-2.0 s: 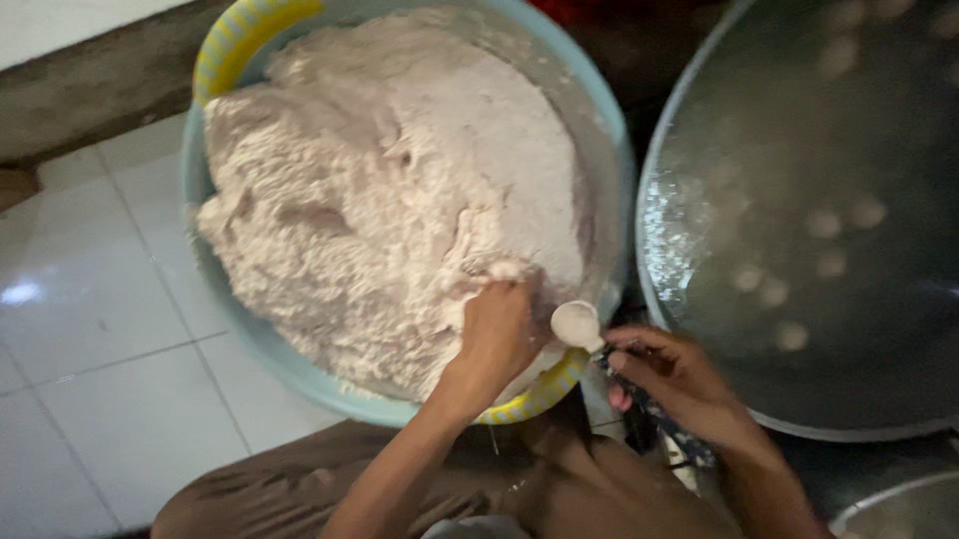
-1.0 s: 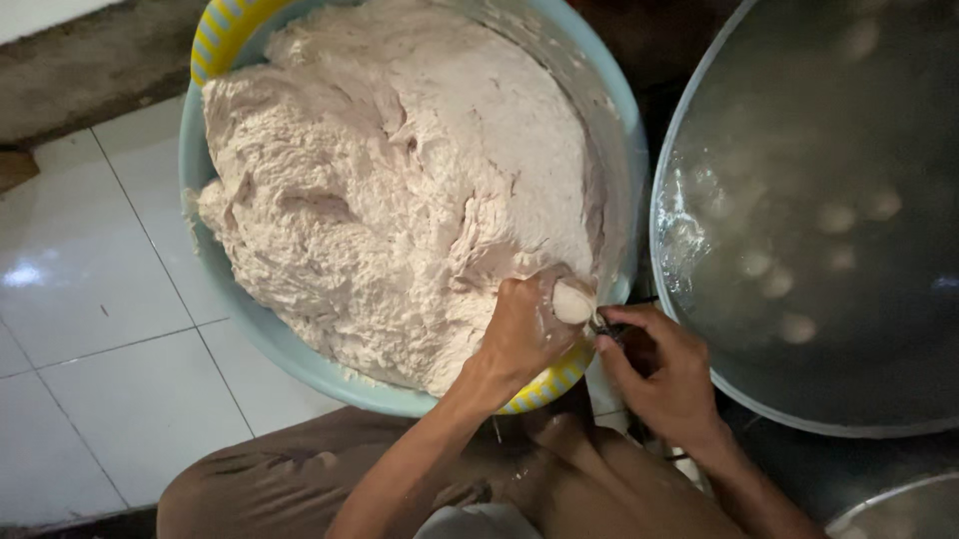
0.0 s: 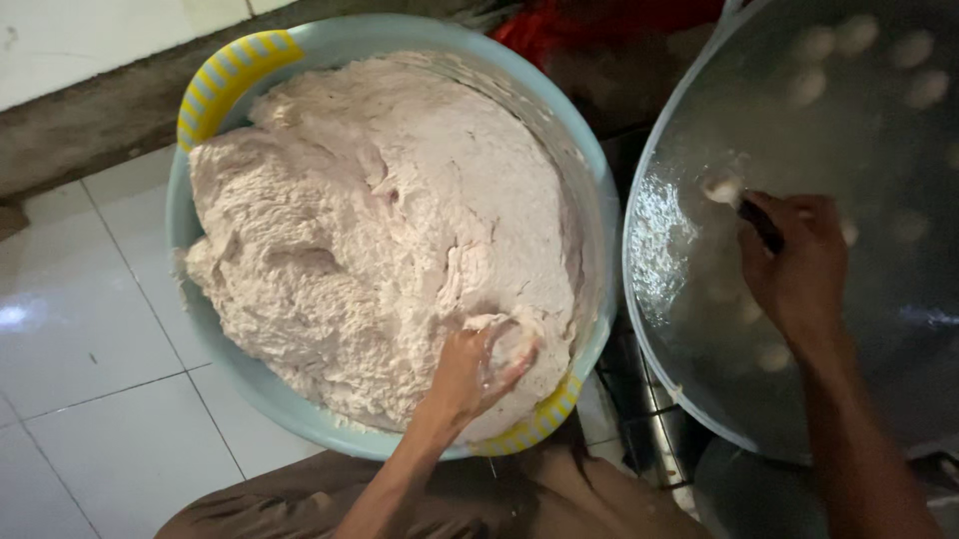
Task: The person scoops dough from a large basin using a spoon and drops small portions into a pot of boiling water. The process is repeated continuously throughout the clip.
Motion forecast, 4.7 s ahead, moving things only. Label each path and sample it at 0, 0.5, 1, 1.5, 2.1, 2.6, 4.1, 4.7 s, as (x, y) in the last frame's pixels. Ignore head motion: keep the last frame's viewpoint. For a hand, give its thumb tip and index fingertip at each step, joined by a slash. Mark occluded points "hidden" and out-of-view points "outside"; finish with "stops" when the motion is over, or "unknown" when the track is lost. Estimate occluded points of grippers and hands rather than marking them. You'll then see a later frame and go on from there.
small spoon with black handle: (749, 210) (574, 362) (578, 371) (650, 334) (612, 309) (573, 354) (566, 370) (697, 239)
left hand: (527, 357)/(516, 332) (554, 347)/(561, 324) (555, 369)/(543, 337) (505, 290)/(493, 279) (516, 315)/(509, 324) (554, 328)/(544, 319) (535, 363)/(524, 338) (489, 341)/(481, 345)
right hand: (748, 230)/(754, 201) (577, 375)/(585, 344) (589, 381)/(579, 367) (667, 329)/(653, 324) (624, 329)/(626, 298) (578, 367)/(572, 344) (570, 374)/(562, 361) (701, 246)/(695, 239)

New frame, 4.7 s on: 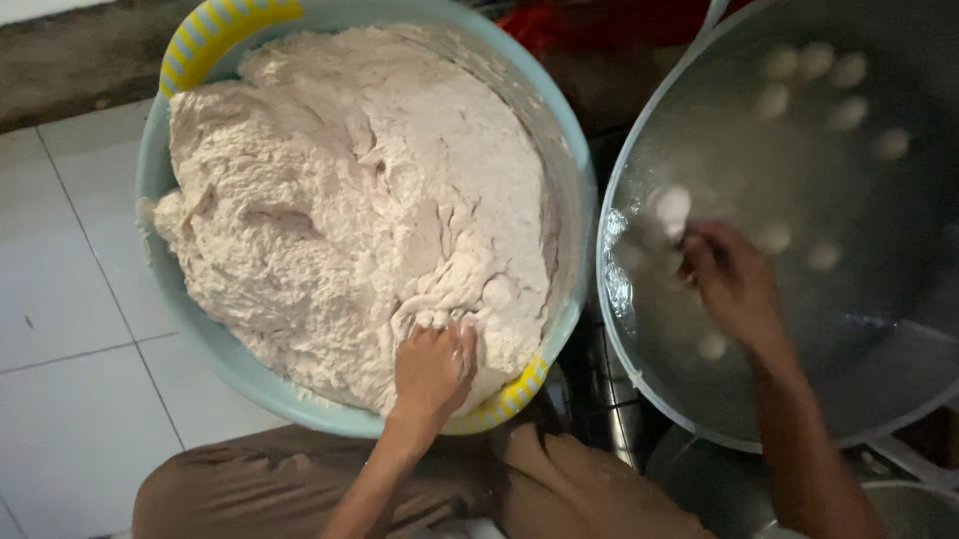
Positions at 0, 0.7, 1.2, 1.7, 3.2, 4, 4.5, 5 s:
small spoon with black handle: (680, 243) (562, 329) (544, 366) (683, 245) (637, 323) (572, 330) (547, 358) (579, 357)
left hand: (473, 329)/(464, 333) (525, 318)/(517, 322) (514, 342)/(503, 324) (484, 333)/(476, 331) (481, 330)/(476, 323) (520, 322)/(522, 316) (524, 341)/(519, 322) (496, 330)/(485, 312)
right hand: (685, 250)/(678, 243) (568, 347)/(574, 314) (551, 367)/(541, 360) (683, 250)/(678, 238) (648, 317)/(635, 311) (572, 345)/(583, 313) (552, 367)/(546, 351) (597, 357)/(584, 346)

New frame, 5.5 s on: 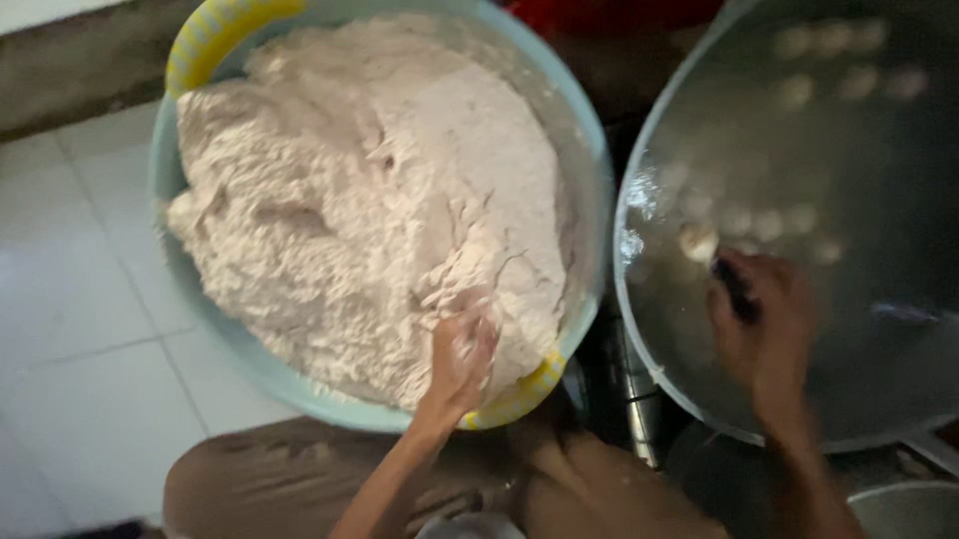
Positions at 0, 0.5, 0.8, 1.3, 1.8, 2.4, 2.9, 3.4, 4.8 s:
small spoon with black handle: (721, 268) (564, 344) (556, 359) (641, 314) (706, 236) (549, 339) (548, 364) (697, 279) (549, 346)
left hand: (496, 324)/(495, 322) (542, 327)/(543, 303) (528, 336)/(515, 319) (484, 322)/(471, 317) (487, 337)/(481, 322) (528, 328)/(527, 305) (520, 348)/(504, 329) (338, 256)/(318, 274) (522, 331)/(512, 317)
right hand: (714, 285)/(722, 252) (565, 360)/(571, 331) (563, 364)/(557, 353) (653, 311)/(640, 298) (695, 252)/(703, 221) (552, 356)/(556, 328) (551, 365)/(543, 358) (710, 279)/(694, 275) (557, 355)/(552, 336)

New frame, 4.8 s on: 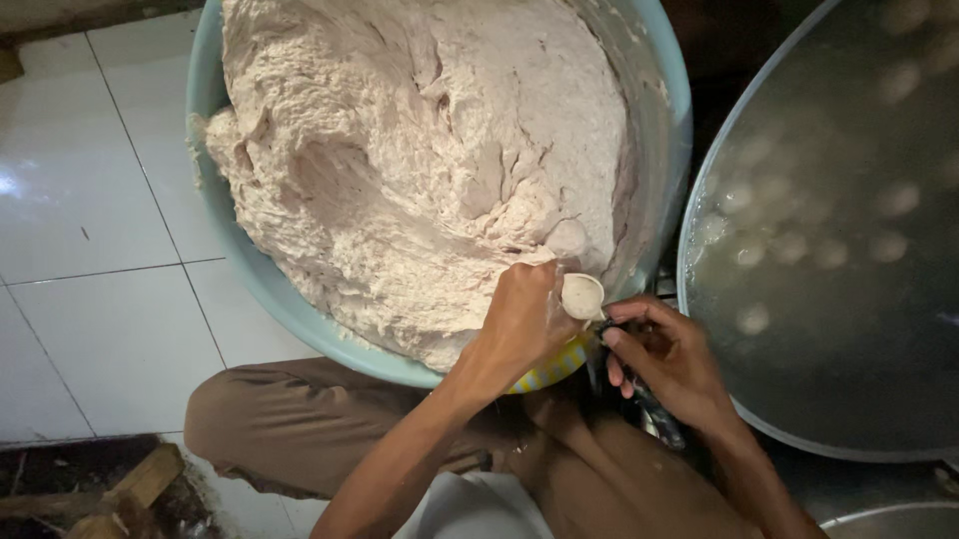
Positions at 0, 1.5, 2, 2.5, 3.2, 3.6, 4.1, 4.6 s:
small spoon with black handle: (602, 329) (598, 321) (598, 333) (619, 338) (865, 220) (610, 320) (601, 329) (814, 240)
left hand: (576, 310)/(567, 294) (585, 300)/(585, 273) (571, 313)/(551, 294) (547, 292)/(536, 278) (556, 283)/(544, 274) (588, 299)/(587, 280) (570, 307)/(558, 283) (525, 291)/(518, 279)
right hand: (610, 339)/(606, 319) (602, 338)/(618, 306) (607, 333)/(597, 322) (642, 330)/(624, 322) (846, 235)/(866, 212) (609, 330)/(622, 298) (610, 332)/(598, 318) (816, 242)/(804, 233)

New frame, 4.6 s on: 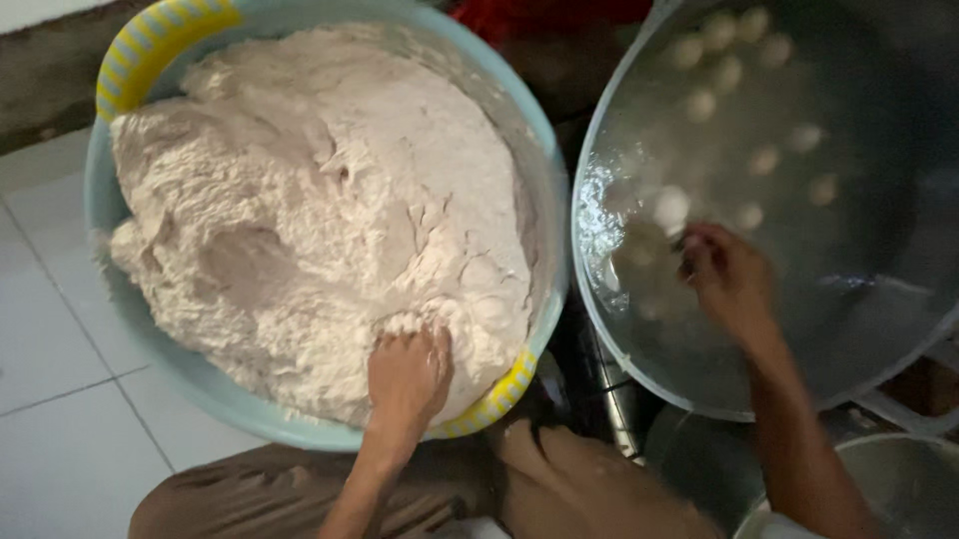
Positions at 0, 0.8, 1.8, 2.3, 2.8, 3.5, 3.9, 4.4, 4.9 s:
small spoon with black handle: (682, 241) (518, 342) (669, 243) (623, 267) (516, 340) (639, 247) (662, 213) (505, 342) (511, 363)
left hand: (447, 336)/(440, 326) (496, 330)/(493, 315) (440, 328)/(431, 319) (469, 331)/(468, 338) (495, 337)/(486, 313) (444, 341)/(436, 319) (450, 331)/(448, 335) (491, 332)/(483, 305) (478, 344)/(459, 329)
right hand: (682, 243)/(674, 236) (524, 355)/(527, 325) (672, 244)/(659, 241) (617, 282)/(620, 250) (520, 357)/(515, 334) (642, 246)/(635, 243) (648, 231)/(654, 200) (506, 357)/(509, 328) (515, 366)/(506, 356)

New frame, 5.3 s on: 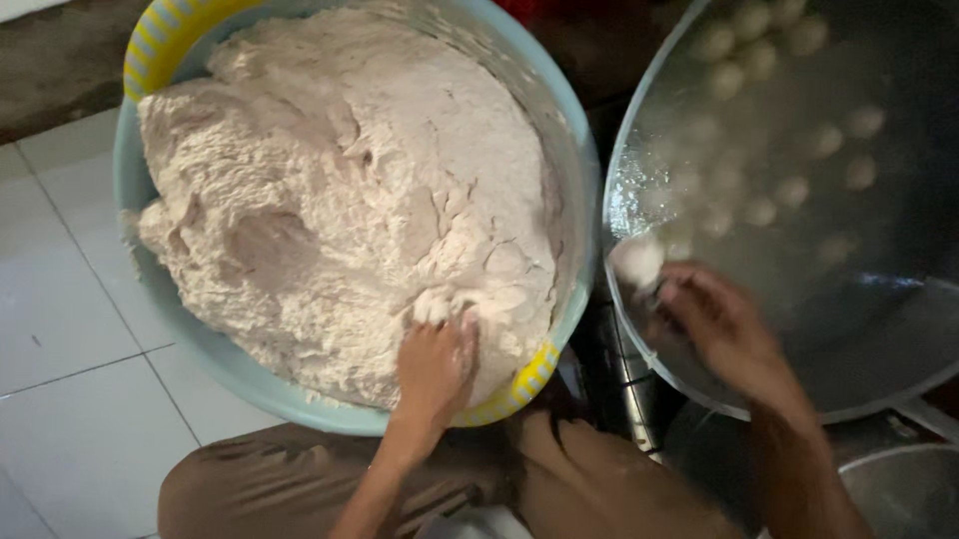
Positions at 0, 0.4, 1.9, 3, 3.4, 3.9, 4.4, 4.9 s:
small spoon with black handle: (652, 296) (660, 244) (613, 290) (539, 319) (540, 339) (537, 367) (706, 175) (537, 329)
left hand: (473, 324)/(467, 311) (478, 341)/(467, 331) (406, 267)/(380, 244) (491, 311)/(485, 314) (519, 332)/(506, 311) (500, 316)/(479, 299) (485, 314)/(471, 294) (515, 315)/(508, 307)
right hand: (665, 290)/(648, 278) (660, 260)/(657, 234) (626, 291)/(608, 281) (538, 341)/(544, 305) (544, 355)/(542, 330) (547, 361)/(539, 355) (708, 192)/(714, 167) (540, 343)/(546, 311)

